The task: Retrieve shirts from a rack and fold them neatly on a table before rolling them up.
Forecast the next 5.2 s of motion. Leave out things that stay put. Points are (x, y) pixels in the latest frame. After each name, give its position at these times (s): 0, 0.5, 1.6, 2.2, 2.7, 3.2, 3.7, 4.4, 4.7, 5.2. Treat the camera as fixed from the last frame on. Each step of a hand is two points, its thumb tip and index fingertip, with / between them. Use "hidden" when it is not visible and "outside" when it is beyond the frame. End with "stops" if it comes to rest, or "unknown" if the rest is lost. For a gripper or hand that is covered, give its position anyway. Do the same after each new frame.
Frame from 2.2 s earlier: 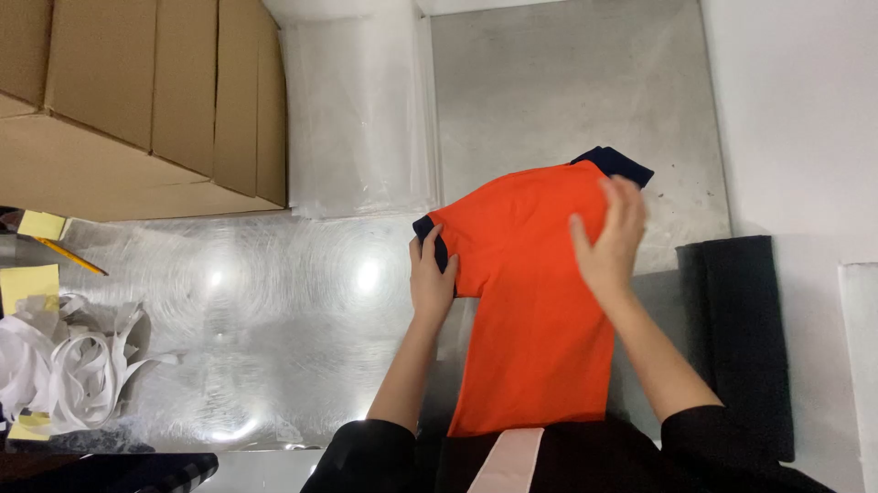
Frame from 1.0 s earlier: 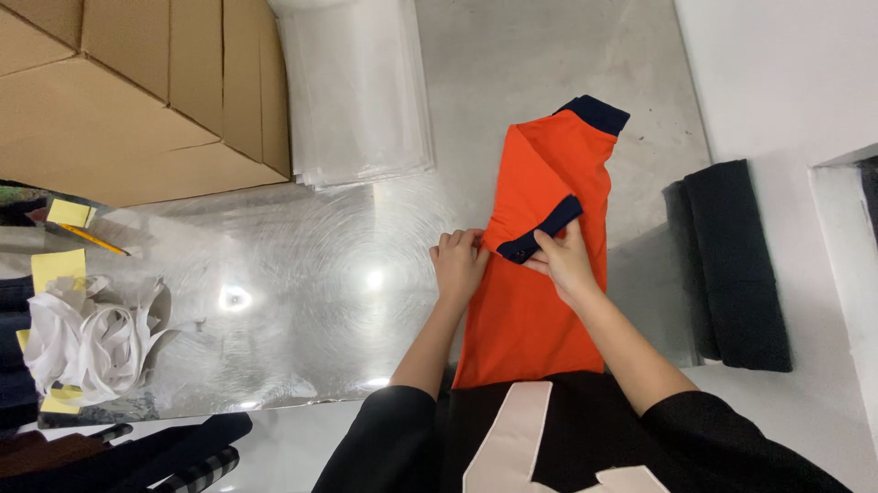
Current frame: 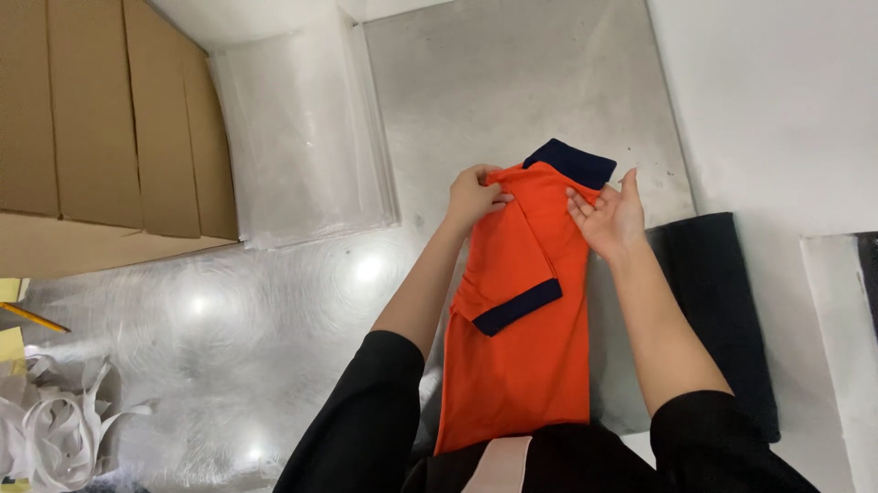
orange polo shirt with navy trim: (524, 299) (520, 316) (520, 320) (517, 337) (518, 342) (518, 337) (519, 353) (515, 358) (518, 362) (518, 379)
left hand: (496, 189)/(503, 172) (488, 220)/(494, 209) (543, 239)/(536, 207) (508, 248)/(509, 241) (500, 273)/(493, 265) (485, 263)/(490, 228) (475, 299)/(472, 301) (474, 310)/(477, 277) (462, 319)/(465, 321) (471, 359)/(468, 347)
right hand: (636, 167)/(587, 174) (561, 195)/(573, 207) (563, 235)/(564, 206) (570, 252)/(567, 239) (564, 285)/(573, 266) (552, 285)/(560, 241) (582, 302)/(576, 288) (563, 327)/(563, 287) (574, 314)/(573, 303) (533, 357)/(533, 294)

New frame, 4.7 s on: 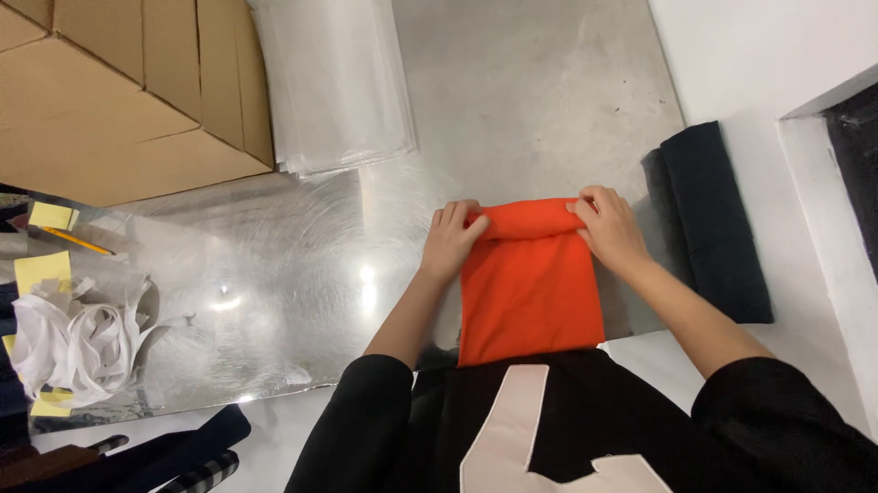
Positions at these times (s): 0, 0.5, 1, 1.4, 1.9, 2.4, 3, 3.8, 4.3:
orange polo shirt with navy trim: (530, 277) (529, 285) (529, 264) (526, 253) (522, 255) (514, 226) (508, 247) (492, 280) (492, 290)
left hand: (478, 228)/(481, 226) (486, 260)/(484, 250) (477, 209)/(492, 187) (474, 206)/(483, 195) (481, 231)/(482, 204) (503, 239)/(496, 208) (466, 211)/(449, 208) (459, 259)/(446, 252) (449, 282)/(436, 280)
right hand: (581, 229)/(580, 214) (544, 248)/(543, 198) (544, 221)/(537, 185) (547, 212)/(529, 175) (531, 216)/(528, 176) (536, 197)/(525, 155) (528, 249)/(508, 224) (512, 287)/(516, 263) (507, 293)/(525, 259)

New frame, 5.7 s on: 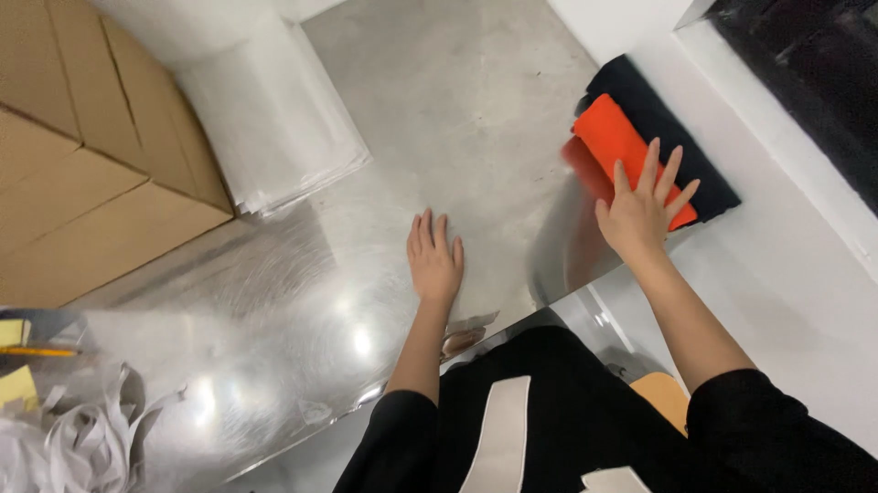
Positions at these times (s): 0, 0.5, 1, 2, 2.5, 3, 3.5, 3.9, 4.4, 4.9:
left hand: (457, 237)/(443, 218) (423, 290)/(409, 267) outside outside outside outside outside outside outside outside
right hand: (603, 202)/(621, 169) (435, 309)/(422, 277) (278, 411)/(243, 384) outside outside outside unknown

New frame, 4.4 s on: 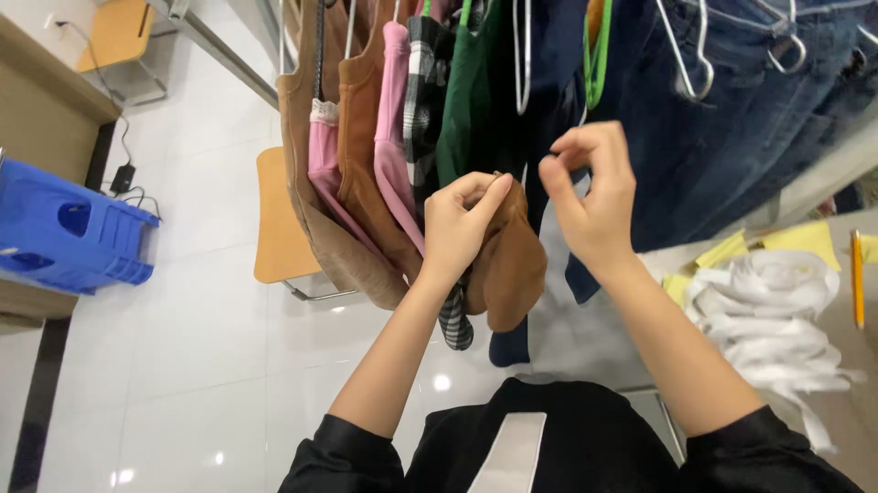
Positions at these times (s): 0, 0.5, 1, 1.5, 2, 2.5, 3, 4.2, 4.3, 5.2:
brown t-shirt: (508, 260) (571, 365) outside outside outside outside outside outside outside outside
left hand: (508, 179)/(512, 185) (565, 340)/(587, 329) outside outside outside outside outside unknown
right hand: (547, 148)/(557, 139) (620, 419)/(612, 412) outside unknown

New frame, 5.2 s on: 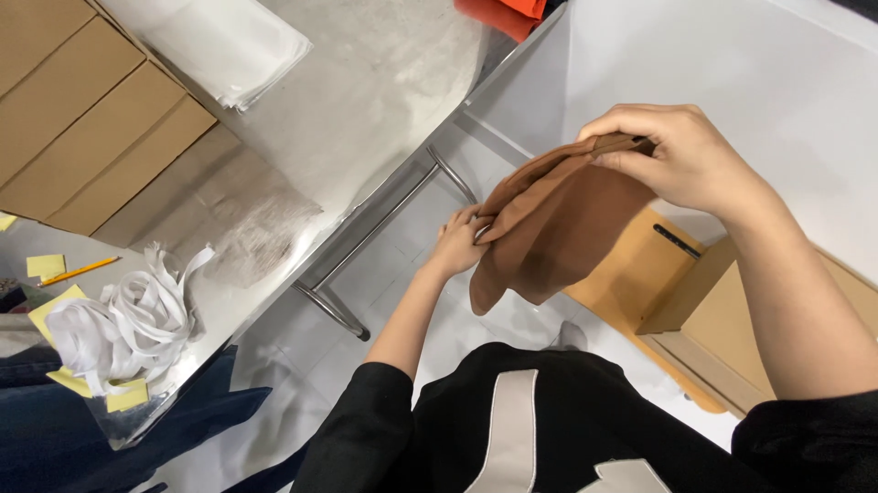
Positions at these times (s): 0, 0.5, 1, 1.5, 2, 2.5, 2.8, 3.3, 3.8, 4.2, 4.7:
brown t-shirt: (562, 219) (527, 240) (509, 229) (537, 214) (555, 213) (556, 225) (552, 230) (542, 218) (540, 170) (558, 154) (589, 94)
left hand: (485, 242)/(499, 221) (419, 258)/(430, 253) (396, 252)/(398, 247) (424, 222)/(428, 219) (404, 211)/(413, 204) (402, 198)/(408, 192) (391, 201)/(401, 195) (390, 210)/(395, 205) (412, 216)/(416, 216) (409, 218)/(411, 218) (429, 203)/(433, 201)
right hand: (598, 156)/(581, 147) (577, 175)/(556, 172) (588, 180)/(574, 182) (696, 150)/(685, 137) (662, 145)/(658, 126) (630, 147)/(645, 128) (638, 154)/(644, 141) (656, 136)/(667, 123) (671, 84)/(668, 69) (652, 57)/(627, 45) outside

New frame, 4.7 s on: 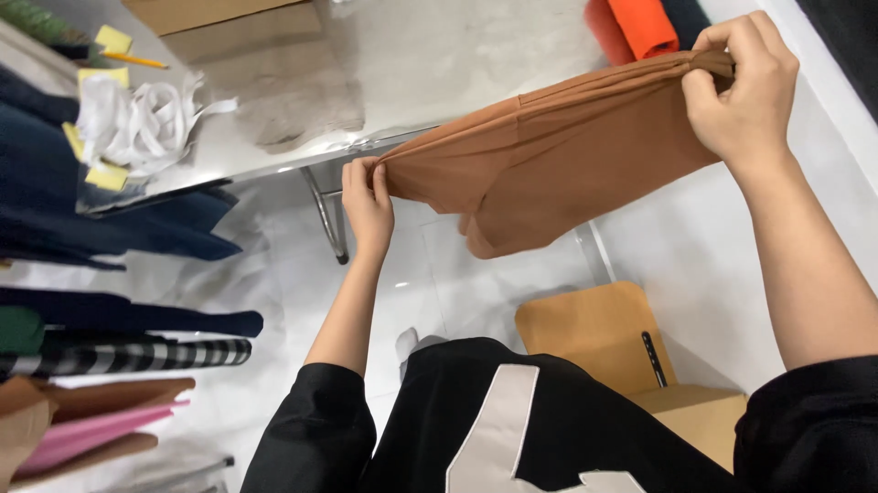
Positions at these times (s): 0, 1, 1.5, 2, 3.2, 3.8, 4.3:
brown t-shirt: (562, 157) (516, 52) outside outside outside outside (504, 2)
left hand: (375, 168)/(382, 168) (319, 26)/(324, 23) outside outside outside/(388, 10) outside (451, 42)/(447, 28)
right hand: (710, 74)/(703, 60) outside outside outside outside outside outside

